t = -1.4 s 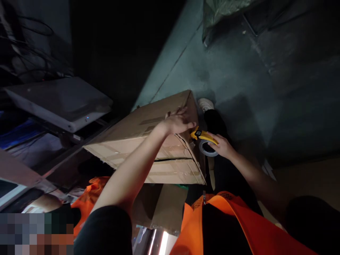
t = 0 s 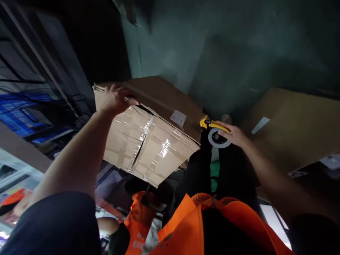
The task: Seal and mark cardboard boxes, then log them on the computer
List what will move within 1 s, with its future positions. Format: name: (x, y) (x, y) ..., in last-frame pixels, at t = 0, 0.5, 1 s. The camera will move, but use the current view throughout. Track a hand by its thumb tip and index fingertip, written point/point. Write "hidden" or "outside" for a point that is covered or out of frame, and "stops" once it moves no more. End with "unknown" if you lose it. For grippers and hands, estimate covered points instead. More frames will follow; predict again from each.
large taped cardboard box: (149, 131) (154, 137) (156, 142)
yellow tape dispenser with tape roll: (216, 132) (227, 153) (194, 157)
right hand: (219, 131)/(217, 122) (228, 155)/(229, 145) (196, 160)/(198, 151)

